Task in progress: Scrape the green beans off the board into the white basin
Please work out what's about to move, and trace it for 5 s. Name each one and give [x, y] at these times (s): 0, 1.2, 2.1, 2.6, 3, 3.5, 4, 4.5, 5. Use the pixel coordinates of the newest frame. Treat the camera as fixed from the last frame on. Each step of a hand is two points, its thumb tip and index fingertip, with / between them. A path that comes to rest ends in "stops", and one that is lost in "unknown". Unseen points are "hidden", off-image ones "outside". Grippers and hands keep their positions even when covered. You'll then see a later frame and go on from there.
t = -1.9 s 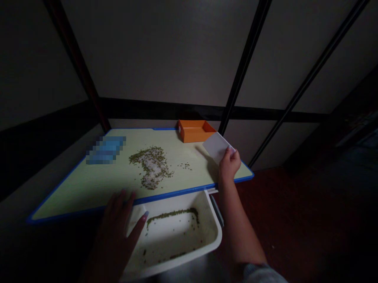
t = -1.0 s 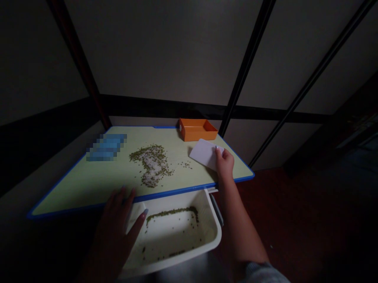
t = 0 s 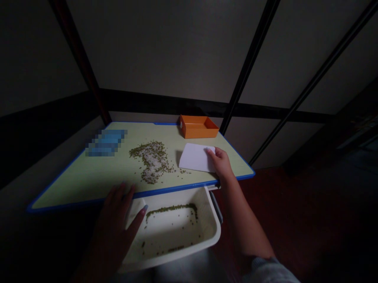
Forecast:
white plastic scraper: [197, 158] [208, 162] [205, 163] stops
right hand: [206, 149]/[206, 154] [217, 152]/[219, 160] [214, 153]/[216, 160] stops

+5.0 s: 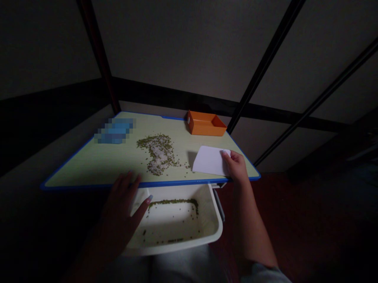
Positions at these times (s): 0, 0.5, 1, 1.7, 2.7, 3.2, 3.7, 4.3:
white plastic scraper: [210, 160] [211, 162] [210, 160] [207, 163] [199, 165] [197, 164] [207, 155] [207, 165]
right hand: [222, 151]/[221, 159] [220, 152]/[221, 159] [221, 152]/[220, 158] [215, 156]/[217, 161] [206, 156]/[210, 163] [206, 156]/[208, 162] [220, 149]/[218, 155] [217, 157]/[219, 165]

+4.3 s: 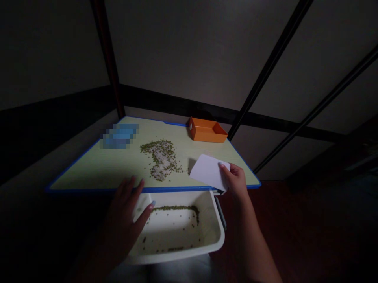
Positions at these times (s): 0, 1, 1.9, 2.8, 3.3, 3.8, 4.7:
white plastic scraper: [210, 171] [212, 171] [215, 165] [215, 166] [214, 161] [219, 156] [215, 160]
right hand: [220, 164]/[221, 172] [223, 164]/[222, 171] [226, 158]/[226, 168] [226, 159]/[226, 168] [223, 155]/[230, 168] [228, 152]/[230, 163] [228, 155]/[226, 161]

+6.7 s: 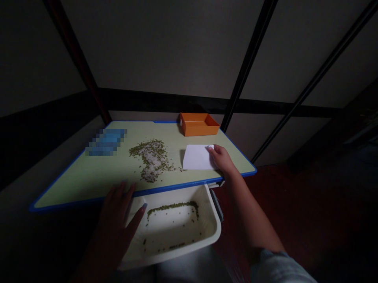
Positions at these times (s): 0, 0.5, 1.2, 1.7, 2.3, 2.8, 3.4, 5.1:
white plastic scraper: [199, 157] [199, 159] [198, 160] [198, 161] [197, 166] [195, 168] [193, 170] hidden
right hand: [206, 147]/[212, 154] [206, 147]/[211, 154] [205, 148]/[212, 156] [204, 149]/[210, 156] [200, 157]/[204, 162] [198, 158]/[201, 158] [196, 160]/[200, 160] unknown

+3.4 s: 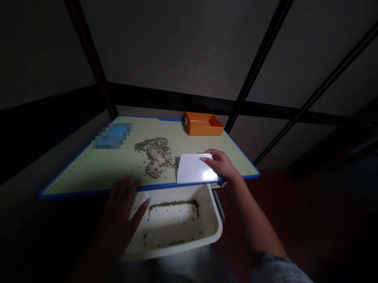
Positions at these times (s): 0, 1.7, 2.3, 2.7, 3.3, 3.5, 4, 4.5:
white plastic scraper: [197, 168] hidden [203, 161] [202, 161] [200, 160] stops

